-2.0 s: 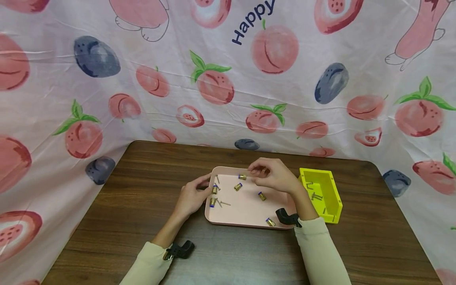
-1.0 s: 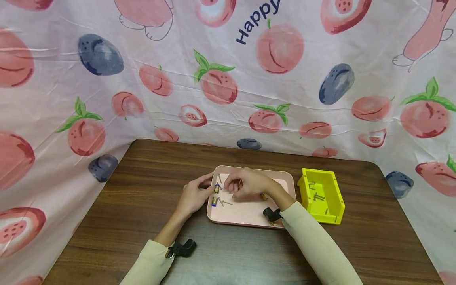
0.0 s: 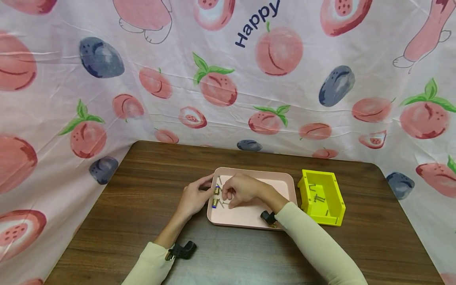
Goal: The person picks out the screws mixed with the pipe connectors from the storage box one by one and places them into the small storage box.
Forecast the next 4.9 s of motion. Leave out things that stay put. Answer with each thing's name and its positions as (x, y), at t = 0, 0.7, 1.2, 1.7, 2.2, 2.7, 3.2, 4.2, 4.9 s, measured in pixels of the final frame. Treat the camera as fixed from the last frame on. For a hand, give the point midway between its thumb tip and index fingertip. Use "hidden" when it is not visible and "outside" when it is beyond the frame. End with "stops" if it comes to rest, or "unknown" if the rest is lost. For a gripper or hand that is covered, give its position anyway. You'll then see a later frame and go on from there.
small metal screw: (227, 203) (227, 203) (227, 202) (231, 195) (240, 194) (249, 190) (262, 188) (288, 182) (310, 186)
right hand: (220, 203) (222, 201) (224, 198) (228, 192) (235, 193) (245, 190) (258, 187) (283, 183) (304, 182)

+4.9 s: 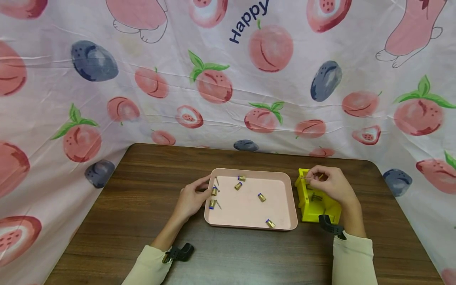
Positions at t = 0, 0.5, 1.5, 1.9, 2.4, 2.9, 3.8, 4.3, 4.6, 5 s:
small metal screw: (305, 183) (315, 180) (315, 182) hidden hidden hidden hidden hidden hidden hidden
right hand: (300, 179) (309, 178) (310, 178) (309, 178) (298, 177) (284, 176) (254, 175) (238, 176) (229, 178) (220, 182)

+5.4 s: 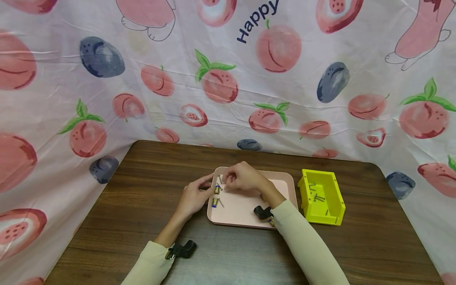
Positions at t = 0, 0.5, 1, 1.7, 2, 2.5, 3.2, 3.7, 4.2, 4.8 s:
small metal screw: (220, 188) (220, 188) (220, 187) (220, 187) (221, 186) (219, 183) (221, 179) (223, 179) (230, 182) (240, 181)
right hand: (218, 184) (214, 187) (216, 187) (216, 185) (216, 185) (216, 181) (218, 182) (220, 182) (227, 185) (238, 184)

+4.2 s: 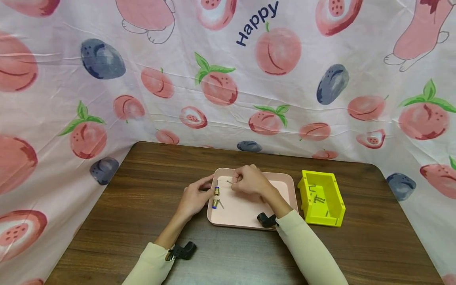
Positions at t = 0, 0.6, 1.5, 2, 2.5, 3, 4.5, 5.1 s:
small metal screw: (229, 182) (240, 181) (259, 179) (269, 180) (281, 177) (289, 176) (316, 177) (319, 181)
right hand: (227, 185) (238, 184) (256, 180) (266, 181) (278, 179) (286, 179) (311, 177) (313, 177)

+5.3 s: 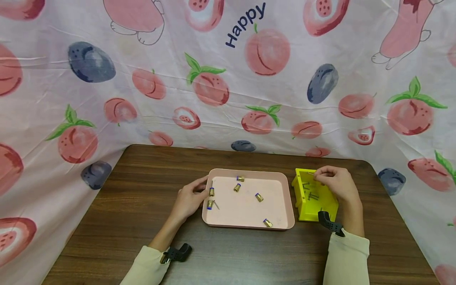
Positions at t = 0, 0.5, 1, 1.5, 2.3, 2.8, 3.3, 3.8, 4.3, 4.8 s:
right hand: (306, 175) (307, 174) (308, 175) (308, 174) (303, 170) (294, 168) (281, 170) (270, 172) (254, 175) (238, 177)

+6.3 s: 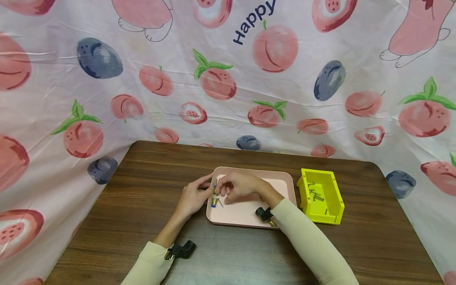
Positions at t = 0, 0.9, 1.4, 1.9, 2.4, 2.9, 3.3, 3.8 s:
small metal screw: (221, 203) (220, 204) (220, 207) (221, 204) (223, 197) (231, 186) (238, 180) (253, 176)
right hand: (214, 198) (213, 202) (216, 201) (217, 199) (222, 191) (227, 185) (235, 180) (248, 177)

